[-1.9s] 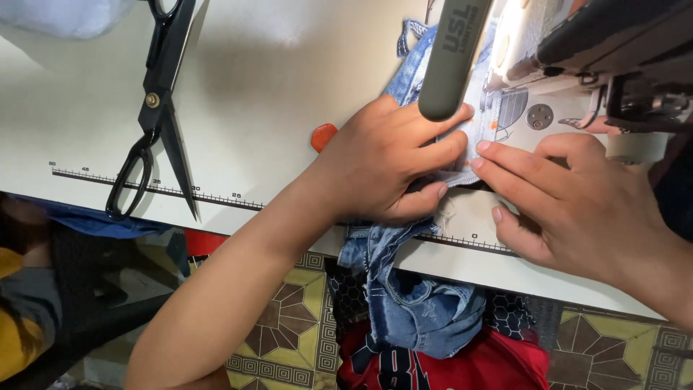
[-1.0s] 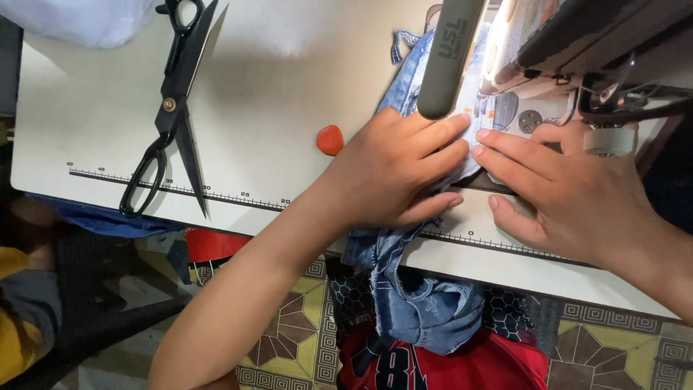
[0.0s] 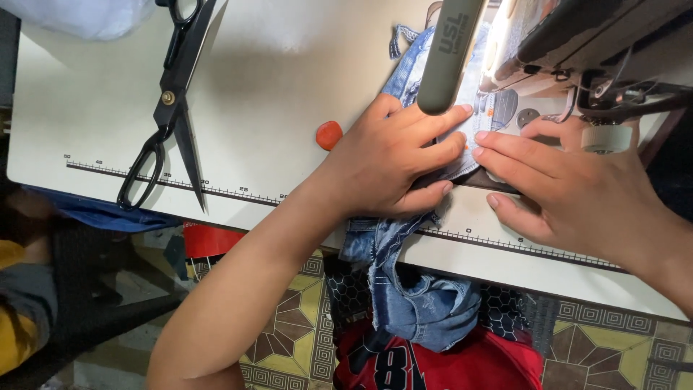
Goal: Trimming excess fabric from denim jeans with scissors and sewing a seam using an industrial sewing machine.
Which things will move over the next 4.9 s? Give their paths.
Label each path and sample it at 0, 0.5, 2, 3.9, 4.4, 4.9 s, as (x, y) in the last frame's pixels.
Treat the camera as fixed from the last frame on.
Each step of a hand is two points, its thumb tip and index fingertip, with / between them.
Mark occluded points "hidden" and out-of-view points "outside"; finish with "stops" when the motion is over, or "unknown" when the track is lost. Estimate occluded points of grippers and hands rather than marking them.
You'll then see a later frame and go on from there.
blue denim jeans: (404, 221) (403, 218) (408, 210) (414, 196) (418, 201) (414, 202)
left hand: (447, 182)/(450, 148) (442, 173)/(449, 144) (442, 146)/(446, 135) (427, 113)/(437, 135) (461, 150)/(445, 150) (475, 178)/(454, 139)
right hand: (493, 191)/(484, 154) (493, 193)/(482, 148) (499, 166)/(493, 109) (519, 100)/(515, 126) (493, 114)/(501, 130) (571, 78)/(554, 67)

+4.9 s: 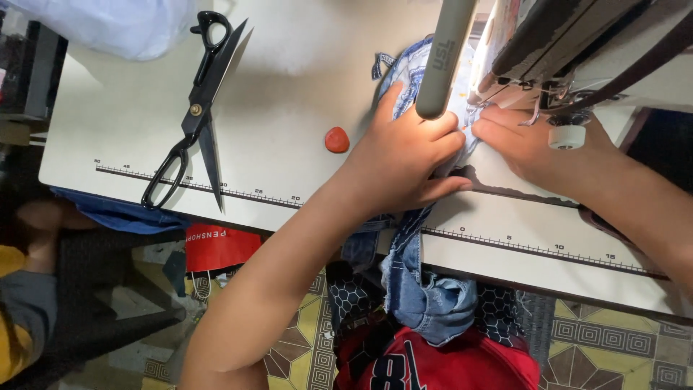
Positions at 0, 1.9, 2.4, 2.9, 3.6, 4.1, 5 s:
blue denim jeans: (414, 206) (418, 200) (416, 199) (416, 207) (417, 211) (414, 222) (411, 224)
left hand: (467, 182)/(448, 148) (427, 141)/(436, 146) (447, 152)/(460, 143) (456, 146)/(444, 152) (441, 130)/(451, 150) (451, 143)/(459, 156) (467, 173)/(453, 155)
right hand: (547, 99)/(532, 90) (502, 128)/(540, 152) (509, 143)/(494, 125) (485, 134)/(480, 138) (500, 129)/(499, 146) (489, 128)/(483, 141) (549, 147)/(499, 131)

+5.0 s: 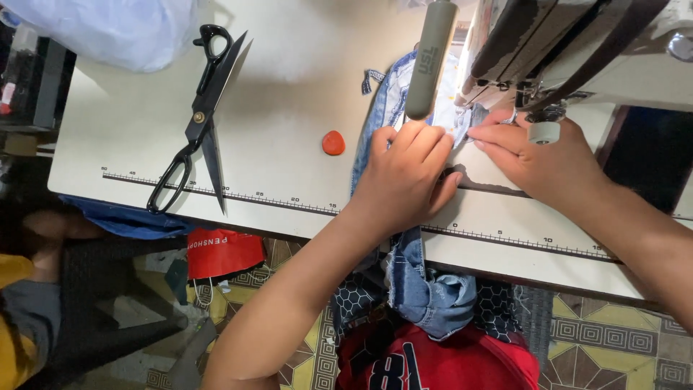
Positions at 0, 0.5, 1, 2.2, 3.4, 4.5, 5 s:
blue denim jeans: (405, 221) (403, 223) (406, 224) (406, 211) (408, 212) (411, 202) (417, 195)
left hand: (455, 170)/(442, 153) (469, 179)/(438, 144) (472, 182)/(439, 144) (449, 183)/(434, 139) (453, 181)/(435, 138) (439, 162)/(445, 124) (436, 151)/(448, 117)
right hand: (535, 145)/(487, 131) (536, 113)/(503, 119) (490, 133)/(474, 134) (498, 153)/(477, 141) (494, 151)/(497, 148) (497, 146)/(489, 140) (499, 150)/(493, 128)

